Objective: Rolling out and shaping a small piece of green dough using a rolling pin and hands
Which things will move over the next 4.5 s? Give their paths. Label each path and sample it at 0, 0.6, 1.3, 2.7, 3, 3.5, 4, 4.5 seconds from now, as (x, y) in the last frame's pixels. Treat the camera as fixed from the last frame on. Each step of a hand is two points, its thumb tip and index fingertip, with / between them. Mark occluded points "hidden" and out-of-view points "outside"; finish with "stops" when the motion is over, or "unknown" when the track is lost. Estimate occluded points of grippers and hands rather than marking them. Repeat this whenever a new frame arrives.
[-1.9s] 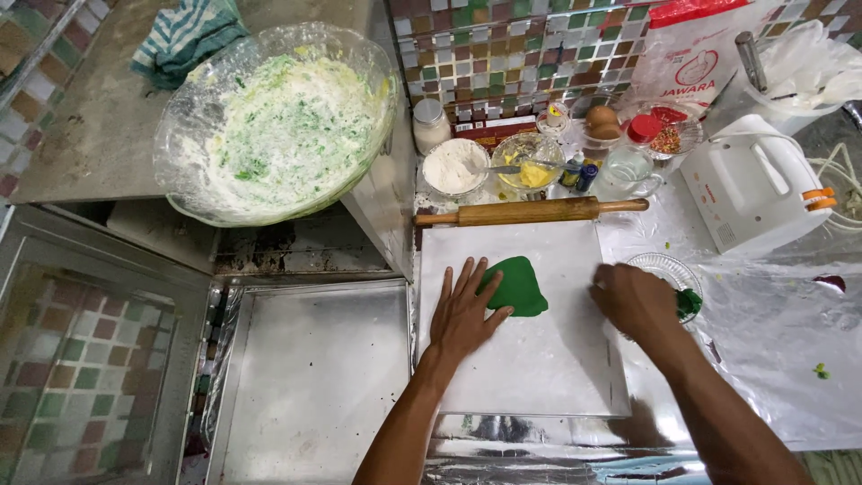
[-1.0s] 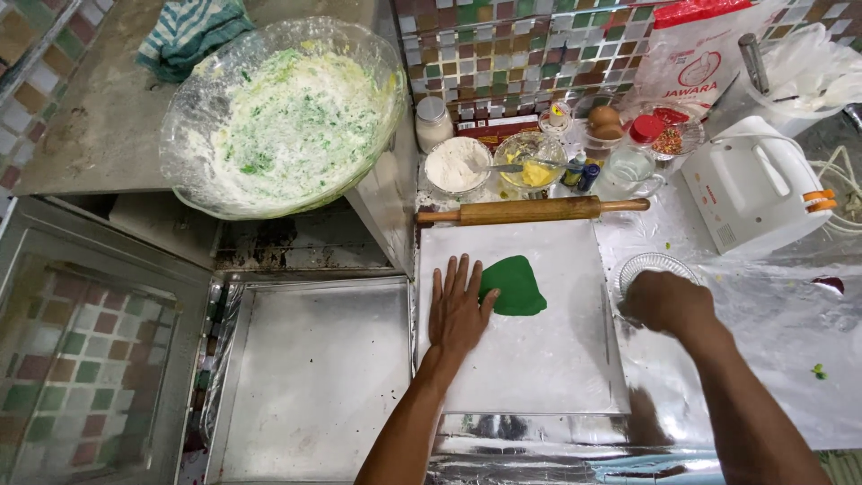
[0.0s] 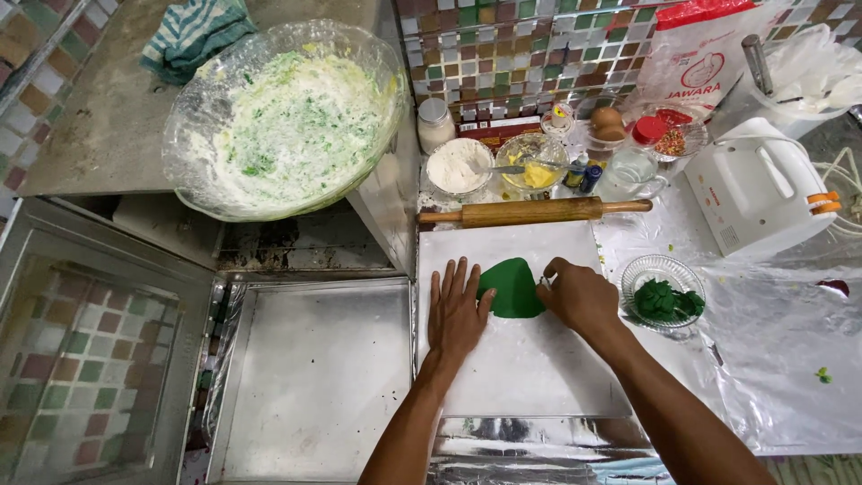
small metal leaf-shaped cutter: (547, 280) hidden hidden (543, 260) (528, 265) (514, 265) stops
left hand: (496, 289)/(478, 267) (492, 290)/(477, 265) (493, 290)/(476, 266) (507, 303)/(493, 272) (499, 292)/(482, 267) (500, 273)/(500, 260) (495, 268)/(492, 252) (496, 272)/(499, 262)
right hand: (541, 288)/(550, 278) (638, 273)/(652, 271) (689, 286)/(688, 279) (543, 264)/(535, 250) (523, 278)/(522, 260) (525, 274)/(513, 255) (563, 256)/(551, 235) (526, 273)/(524, 258)

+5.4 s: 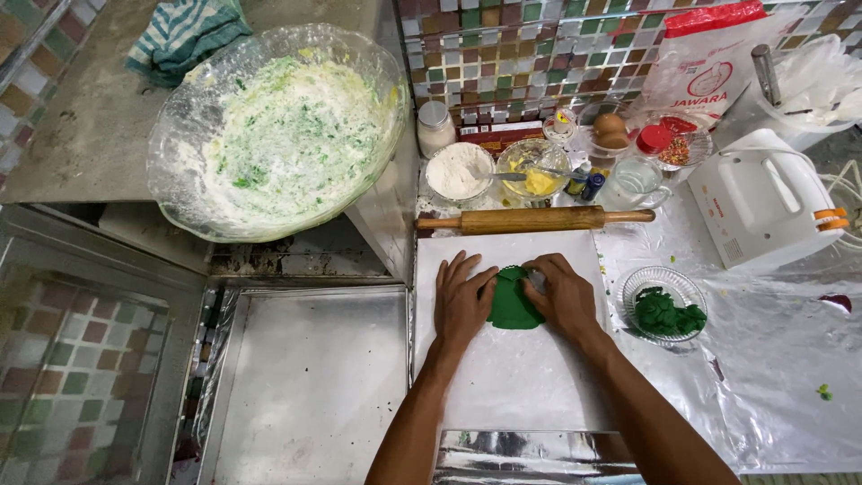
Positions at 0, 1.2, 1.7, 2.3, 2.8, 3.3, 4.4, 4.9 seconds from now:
left hand: (493, 278)/(499, 268) (491, 282)/(496, 261) (499, 287)/(503, 265) (500, 289)/(504, 271) (504, 295)/(511, 274) (506, 296)/(515, 277) (504, 291)/(503, 259) (508, 286)/(493, 262)
right hand: (524, 282)/(525, 267) (560, 270)/(547, 249) (521, 281)/(521, 266) (518, 281)/(518, 268) (517, 283)/(520, 268) (526, 279)/(521, 271) (524, 280)/(524, 265) (520, 285)/(516, 279)

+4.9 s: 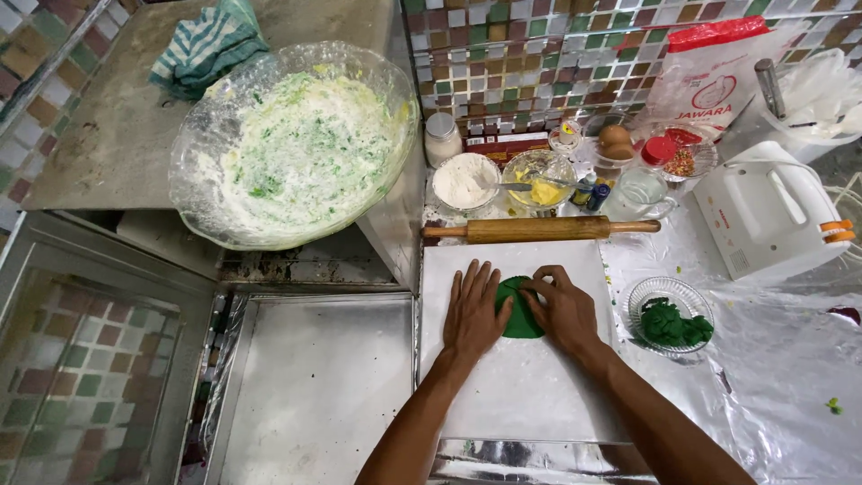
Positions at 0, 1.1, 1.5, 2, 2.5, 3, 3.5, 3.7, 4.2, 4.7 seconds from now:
small metal leaf-shaped cutter: (531, 283) (538, 263) stops
left hand: (514, 296)/(498, 271) (513, 296)/(499, 273) (514, 296)/(499, 273) (514, 297)/(501, 272) (505, 295)/(508, 289) (502, 305)/(515, 282) (501, 304)/(517, 279) (501, 309)/(518, 297) (502, 305)/(514, 292) (501, 301)/(510, 280)
right hand: (526, 294)/(522, 288) (531, 281)/(527, 276) (530, 278)/(529, 276) (527, 282)/(525, 280) (533, 281)/(531, 280) (538, 287)/(536, 288) (541, 285)/(535, 287) (541, 284)/(536, 287) (528, 285)/(530, 282) (523, 293)/(525, 282)

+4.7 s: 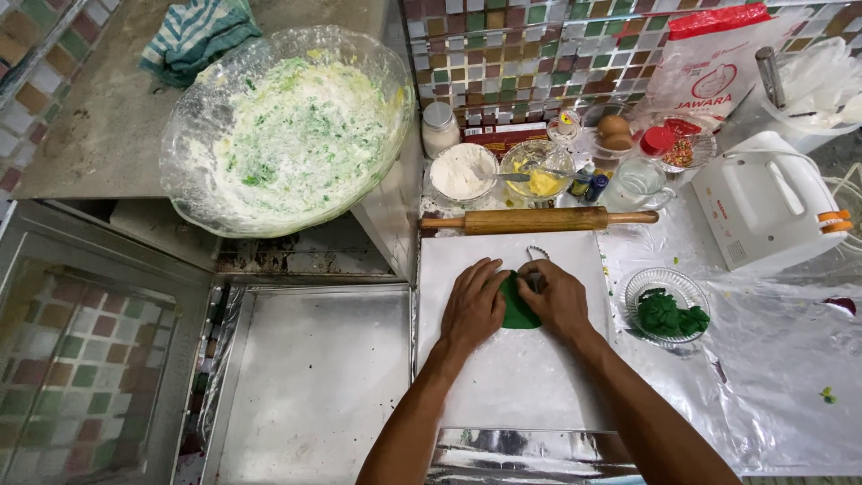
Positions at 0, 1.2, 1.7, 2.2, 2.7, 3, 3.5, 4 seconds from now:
leaf-shaped green dough cutout: (512, 276) (510, 270) (468, 277) (393, 295) (395, 300) stops
left hand: (498, 292)/(508, 271) (511, 272)/(510, 264) (483, 280)/(479, 269) (393, 301)/(391, 295) (392, 305)/(390, 302) (395, 303)/(395, 300) stops
right hand: (520, 284)/(522, 274) (528, 273)/(525, 257) (530, 273)/(525, 262) stops

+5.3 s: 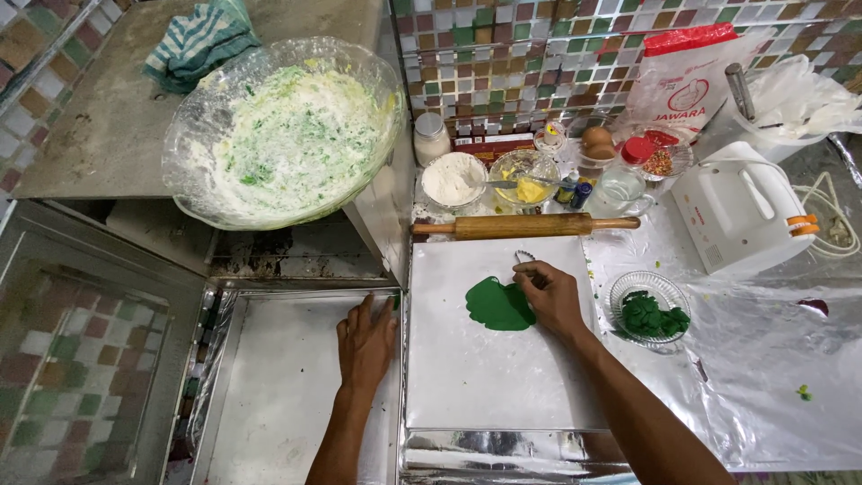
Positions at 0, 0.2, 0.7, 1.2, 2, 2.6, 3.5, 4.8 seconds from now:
small metal leaf-shaped cutter: (525, 257) (525, 257) (525, 257) (525, 257) (523, 262) (525, 258) (514, 263) (504, 286)
left hand: (391, 321)/(390, 301) (394, 320)/(396, 299) (383, 327)/(381, 321) (387, 323)/(385, 322) (394, 308)/(380, 308) (500, 301)/(498, 292) (496, 284)/(493, 263) (471, 295)/(475, 285)
right hand: (519, 276)/(515, 268) (520, 276)/(516, 268) (524, 274)/(518, 266) (534, 267)/(529, 263) (529, 273)/(524, 267) (530, 268)/(526, 265) (521, 272)/(521, 264) (500, 290)/(498, 279)

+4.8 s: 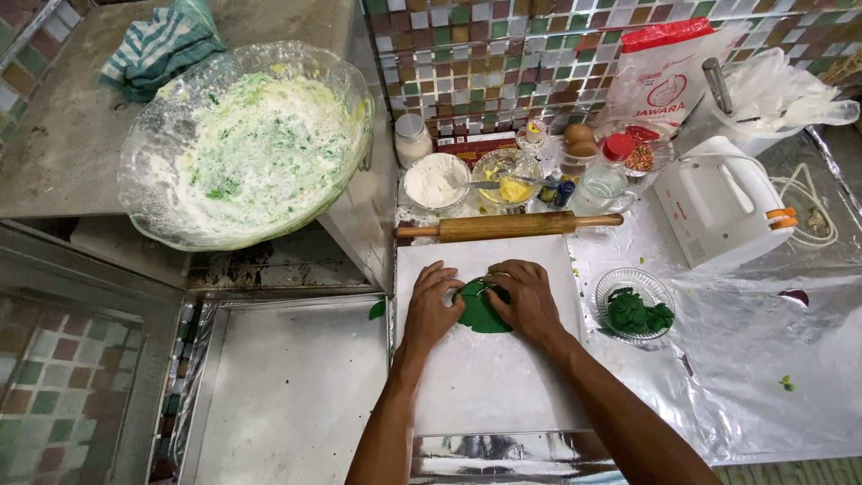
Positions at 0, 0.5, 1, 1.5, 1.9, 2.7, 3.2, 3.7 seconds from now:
left hand: (458, 297)/(462, 286) (455, 295)/(460, 288) (459, 289)/(460, 287) (460, 289)/(460, 287) (461, 290)/(462, 290) (479, 316)/(472, 281) (471, 319)/(471, 292) (468, 319)/(470, 292)

